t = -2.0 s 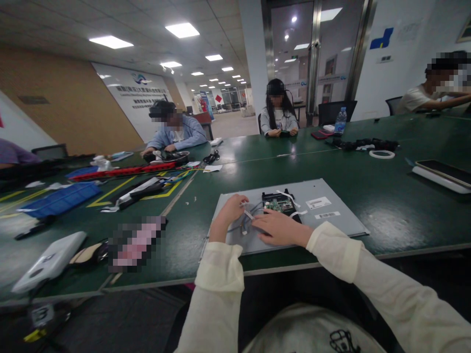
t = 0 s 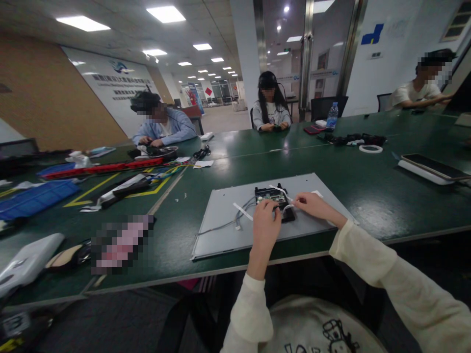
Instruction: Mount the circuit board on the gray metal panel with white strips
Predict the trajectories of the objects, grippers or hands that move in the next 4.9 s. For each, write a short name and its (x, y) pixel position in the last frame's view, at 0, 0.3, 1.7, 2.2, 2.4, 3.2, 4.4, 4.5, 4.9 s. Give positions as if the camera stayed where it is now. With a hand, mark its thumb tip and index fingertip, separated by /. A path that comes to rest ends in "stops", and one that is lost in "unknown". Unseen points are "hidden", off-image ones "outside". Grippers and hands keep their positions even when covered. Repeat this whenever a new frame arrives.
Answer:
left hand: (276, 209)/(281, 206) (280, 204)/(283, 199) (285, 207)/(284, 213) (282, 208)/(281, 212) (282, 208)/(281, 212) (281, 210)/(279, 212) (270, 205)/(271, 209) (267, 202)/(269, 209) (268, 201)/(270, 210)
right hand: (292, 201)/(297, 207) (292, 197)/(295, 203) (293, 201)/(300, 206) (293, 202)/(299, 207) (293, 202)/(299, 207) (294, 206)/(299, 208) (293, 209)/(291, 204) (288, 226)/(281, 210) (288, 242)/(274, 219)

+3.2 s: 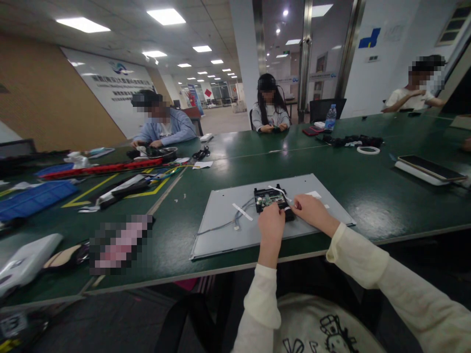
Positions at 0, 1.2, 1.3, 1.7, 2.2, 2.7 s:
gray metal panel: (270, 215) (270, 215) (270, 215) (272, 215) (291, 194) (329, 183)
left hand: (280, 210)/(279, 213) (269, 205)/(270, 210) (267, 202)/(268, 209) (267, 201)/(269, 210) (271, 205)/(272, 213) (274, 206)/(274, 215)
right hand: (293, 207)/(298, 209) (292, 209)/(290, 205) (287, 226)/(280, 210) (287, 242)/(273, 219) (283, 214)/(281, 199) (303, 187)/(308, 180)

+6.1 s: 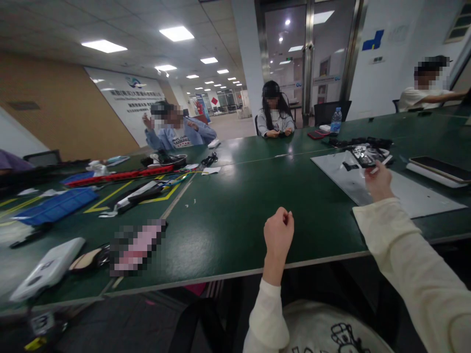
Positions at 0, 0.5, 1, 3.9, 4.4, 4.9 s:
circuit board with black frame and cables: (366, 156) (318, 171) (276, 196) (270, 199) hidden hidden
long white strip: (347, 167) (347, 167) (347, 167) (312, 155) (249, 205) (254, 205)
left hand: (291, 214)/(292, 221) (291, 213)/(292, 221) (287, 212)/(288, 221) (275, 194)/(276, 197) (273, 202)/(275, 200) unknown
right hand: (375, 163)/(379, 163) (328, 171)/(332, 171) (283, 189)/(288, 192) (317, 158)/(317, 160) (257, 201)/(254, 204) (263, 201)/(261, 195)

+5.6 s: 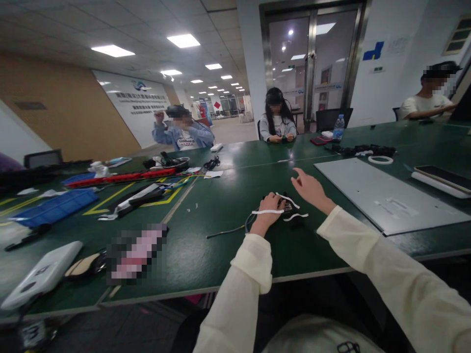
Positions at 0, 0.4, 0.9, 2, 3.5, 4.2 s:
gray metal panel: (383, 191) (382, 188) (384, 188) (356, 192) (289, 213) (284, 215)
long white strip: (267, 212) (267, 212) (267, 213) (266, 209) (271, 203) (254, 209)
left hand: (284, 202)/(281, 201) (288, 202)/(287, 199) (292, 212)/(286, 199) (289, 214)/(287, 203) (295, 209)/(293, 197) (269, 205)/(262, 194)
right hand: (293, 180)/(295, 170) (337, 183)/(343, 182) (335, 184)/(333, 180) (315, 195)/(311, 190) (300, 258)/(284, 254) (320, 197)/(320, 189)

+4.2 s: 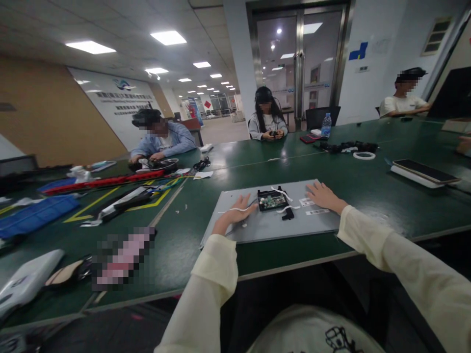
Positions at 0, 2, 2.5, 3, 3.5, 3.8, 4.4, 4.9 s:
long white strip: (242, 208) (248, 201) (263, 201) stops
left hand: (257, 204)/(250, 193) (260, 195)/(261, 194) (271, 193)/(272, 188) (273, 195)/(272, 190) (272, 195)/(271, 190) (272, 195)/(270, 189) (272, 196)/(266, 181) (271, 196)/(270, 186)
right hand: (306, 193)/(306, 186) (277, 196)/(274, 184) (287, 191)/(287, 194) (281, 195)/(283, 197) (282, 190)/(283, 193) (281, 187)/(281, 190) (281, 188)/(280, 191) (282, 190)/(283, 186)

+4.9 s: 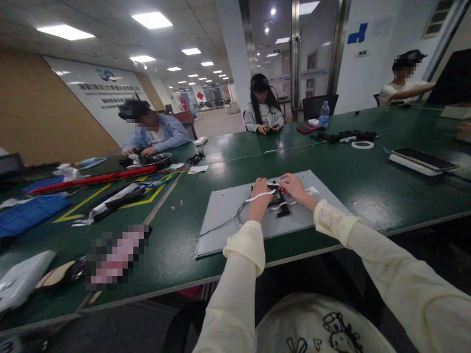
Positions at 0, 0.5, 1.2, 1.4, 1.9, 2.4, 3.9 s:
left hand: (268, 189)/(267, 180) (270, 190)/(274, 189) (270, 189)/(271, 187) (270, 189)/(271, 188) (269, 189)/(270, 187) (268, 188)/(268, 189) (281, 195)/(281, 203)
right hand: (279, 183)/(280, 180) (282, 186)/(279, 183) (283, 188)/(280, 184) (283, 189)/(282, 183) (290, 190)/(286, 186) (281, 199)/(290, 204) (287, 195)/(283, 194)

